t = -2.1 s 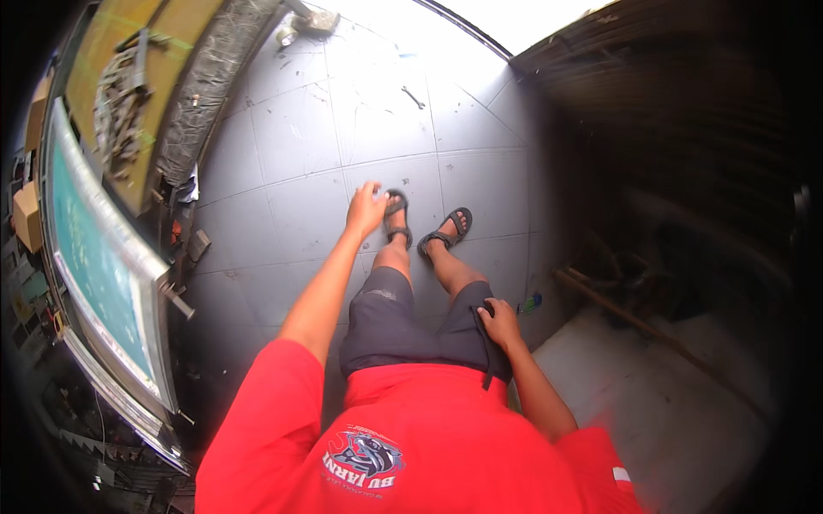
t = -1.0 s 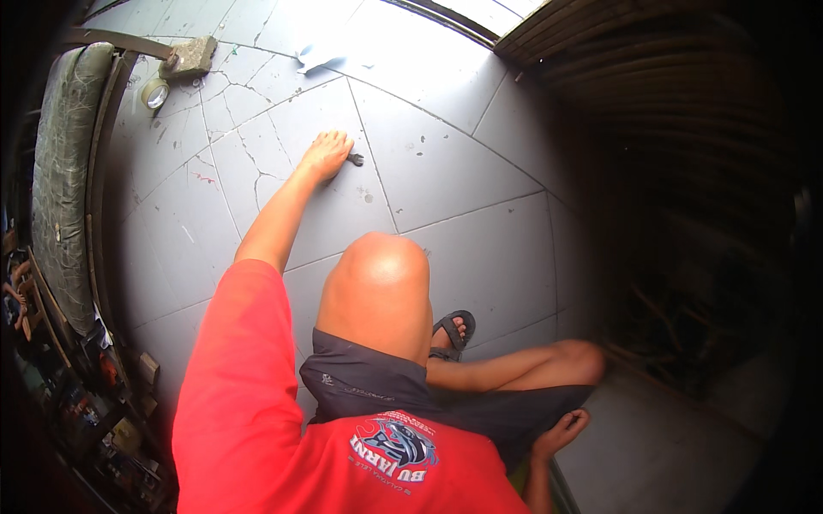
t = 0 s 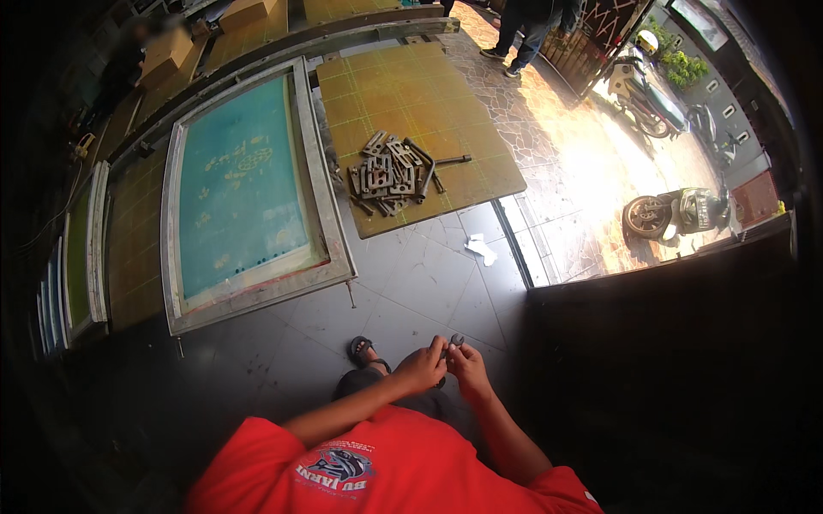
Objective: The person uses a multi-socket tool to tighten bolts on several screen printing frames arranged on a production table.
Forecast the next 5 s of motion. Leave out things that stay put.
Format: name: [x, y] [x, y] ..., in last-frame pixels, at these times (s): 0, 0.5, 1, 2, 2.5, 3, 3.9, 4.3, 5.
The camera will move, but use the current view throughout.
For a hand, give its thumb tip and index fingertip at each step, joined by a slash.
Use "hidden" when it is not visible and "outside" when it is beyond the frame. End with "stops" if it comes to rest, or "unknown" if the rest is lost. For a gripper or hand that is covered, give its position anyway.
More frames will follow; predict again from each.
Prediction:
small open-end spanner: [451, 344] hidden hidden hidden [85, 428] [110, 432] hidden hidden hidden
Y-shaped three-way socket wrench: [433, 163] [433, 163] [442, 162] [248, 301] [228, 338] [264, 359] [340, 353] [368, 356] [386, 321]
left hand: [444, 362]/[441, 345] [273, 381]/[269, 370] [283, 430]/[280, 428] [220, 353]/[225, 343] [174, 386]/[181, 377] [186, 354]/[194, 357] [269, 332]/[284, 321] [305, 340]/[316, 326] [250, 370]/[260, 368]
right hand: [455, 345]/[449, 349] [420, 139]/[428, 140] [446, 160]/[443, 158] [215, 313]/[210, 299] [193, 348]/[195, 335] [225, 367]/[220, 360] [327, 348]/[316, 345] [359, 348]/[354, 359] [385, 312]/[383, 326]

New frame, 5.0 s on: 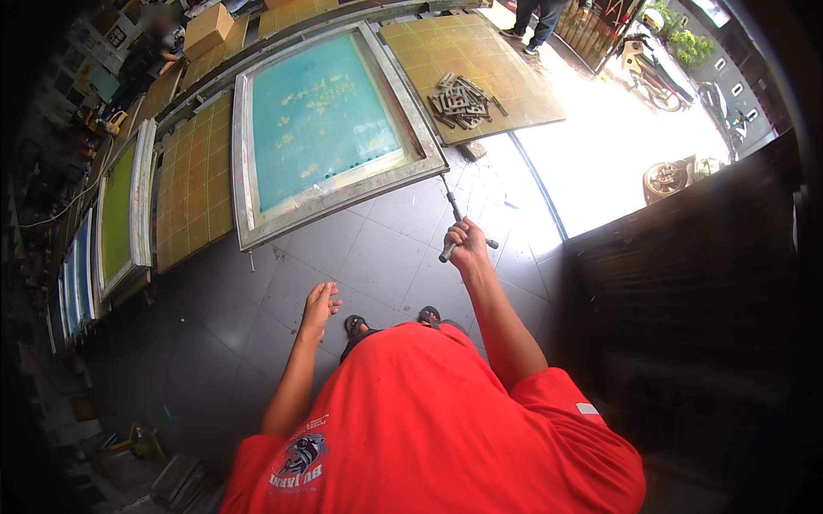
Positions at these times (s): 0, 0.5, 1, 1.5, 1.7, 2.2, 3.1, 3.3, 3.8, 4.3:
Y-shaped three-way socket wrench: [462, 231] [460, 215] [454, 217] [461, 227] [464, 227] [465, 225] [459, 226] [457, 219] [460, 225] [455, 233]
left hand: [328, 283]/[336, 285] [380, 255]/[382, 256] [473, 231]/[445, 230] [439, 218]/[438, 224] [437, 209]/[440, 224] [461, 247]/[449, 243] [432, 232]/[431, 231] [512, 245]/[487, 219] [459, 234]/[452, 236] [491, 271]/[467, 251]
right hand: [465, 215]/[466, 224] [458, 215]/[459, 205] [461, 234]/[453, 227] [461, 212]/[454, 217] [461, 213]/[461, 219] [458, 213]/[463, 220] [453, 213]/[448, 220] stops

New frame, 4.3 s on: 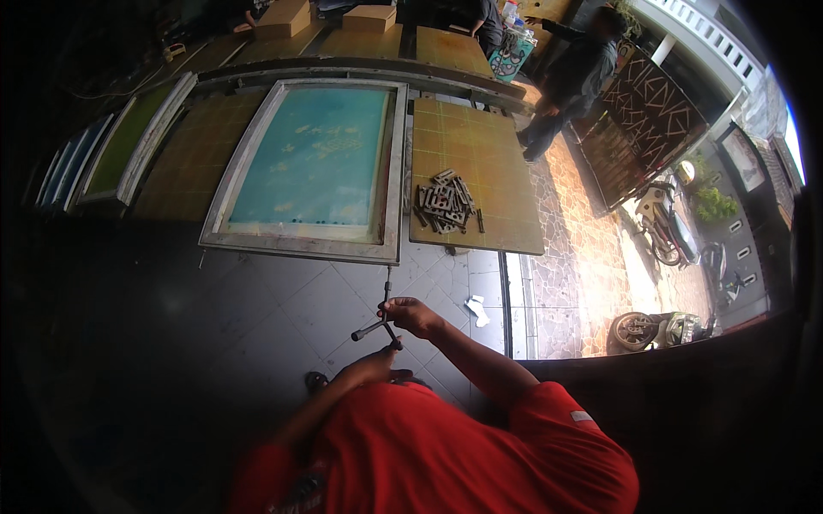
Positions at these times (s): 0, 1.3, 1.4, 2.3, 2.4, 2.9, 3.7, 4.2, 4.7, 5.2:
left hand: [404, 368]/[392, 341] [382, 332]/[385, 320] [370, 325]/[377, 320] [341, 315]/[366, 307] [343, 315]/[361, 304] [391, 331]/[368, 320] [383, 313]/[388, 329] [329, 329]/[369, 332] [367, 319]/[367, 309] [346, 317]/[340, 318]

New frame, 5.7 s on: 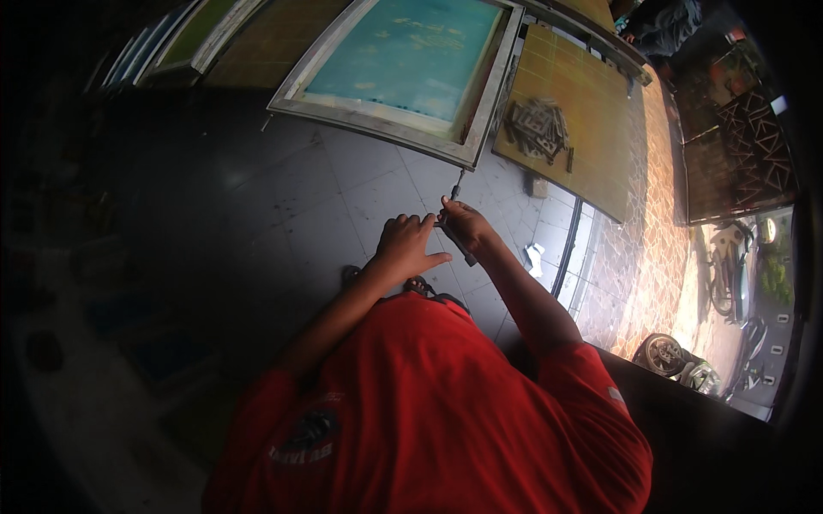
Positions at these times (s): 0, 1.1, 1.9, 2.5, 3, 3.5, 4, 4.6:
left hand: [444, 257]/[428, 219] [436, 215]/[442, 221] [403, 220]/[404, 217] [429, 225]/[418, 198] [391, 201]/[434, 210] [439, 221]/[430, 210] [424, 226]/[425, 239] [458, 244]/[441, 254]
right hand: [446, 198]/[442, 207] [446, 200]/[445, 211] [451, 210]/[443, 209] [445, 203]/[444, 212] [451, 207]/[441, 211] [446, 202]/[445, 213] [463, 180]/[449, 180] [457, 180]/[451, 184]

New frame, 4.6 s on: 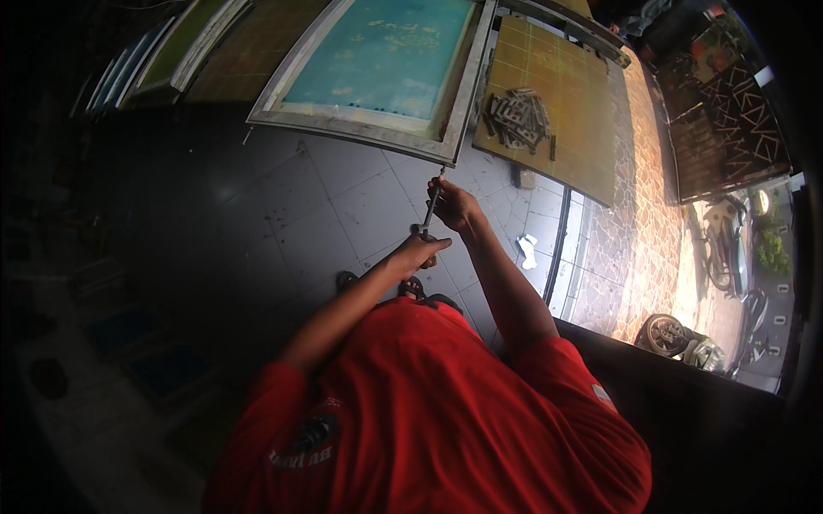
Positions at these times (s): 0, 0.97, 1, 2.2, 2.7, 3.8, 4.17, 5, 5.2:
left hand: [446, 241]/[428, 252] [292, 326]/[297, 324] [294, 327]/[299, 326] [308, 339]/[303, 336] [299, 340]/[305, 349] [296, 338]/[302, 344] stops

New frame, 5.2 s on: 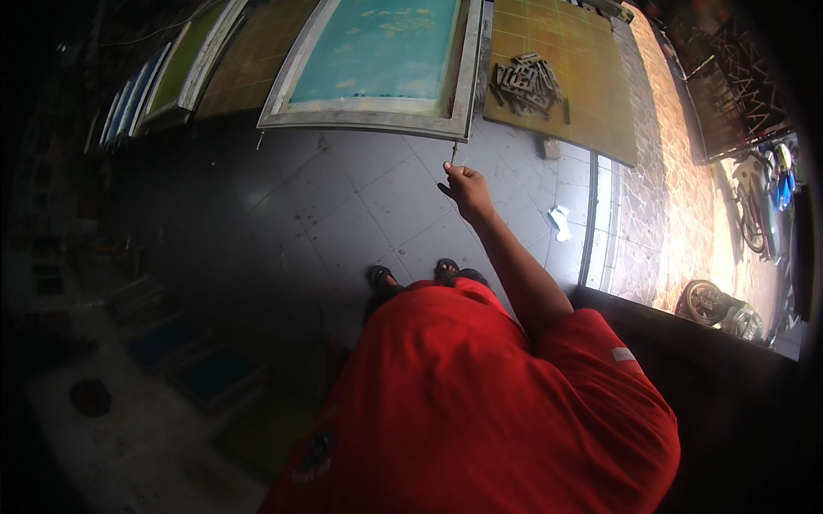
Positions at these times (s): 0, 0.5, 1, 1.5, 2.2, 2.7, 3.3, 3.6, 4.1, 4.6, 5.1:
Y-shaped three-way socket wrench: hidden [377, 256] [438, 214] [441, 213] [441, 213] [445, 207] [446, 208] [444, 209] [446, 207] [445, 211] [439, 205]
left hand: [336, 331]/[339, 335] [378, 264]/[374, 269] [422, 219]/[415, 222] [424, 218]/[418, 224] [426, 218]/[419, 223] [433, 228]/[432, 220] [453, 228]/[430, 196] [409, 198]/[430, 194] [447, 231]/[423, 202] [405, 188]/[447, 202] [452, 237]/[423, 199]
right hand: [449, 164]/[449, 175] [439, 210]/[428, 218] [450, 196]/[437, 201] [450, 192]/[439, 195] [451, 191]/[440, 190] [450, 184]/[441, 188] [448, 184]/[441, 193] [449, 187]/[442, 192] [444, 188]/[450, 198] [450, 192]/[439, 195] [446, 191]/[446, 198]

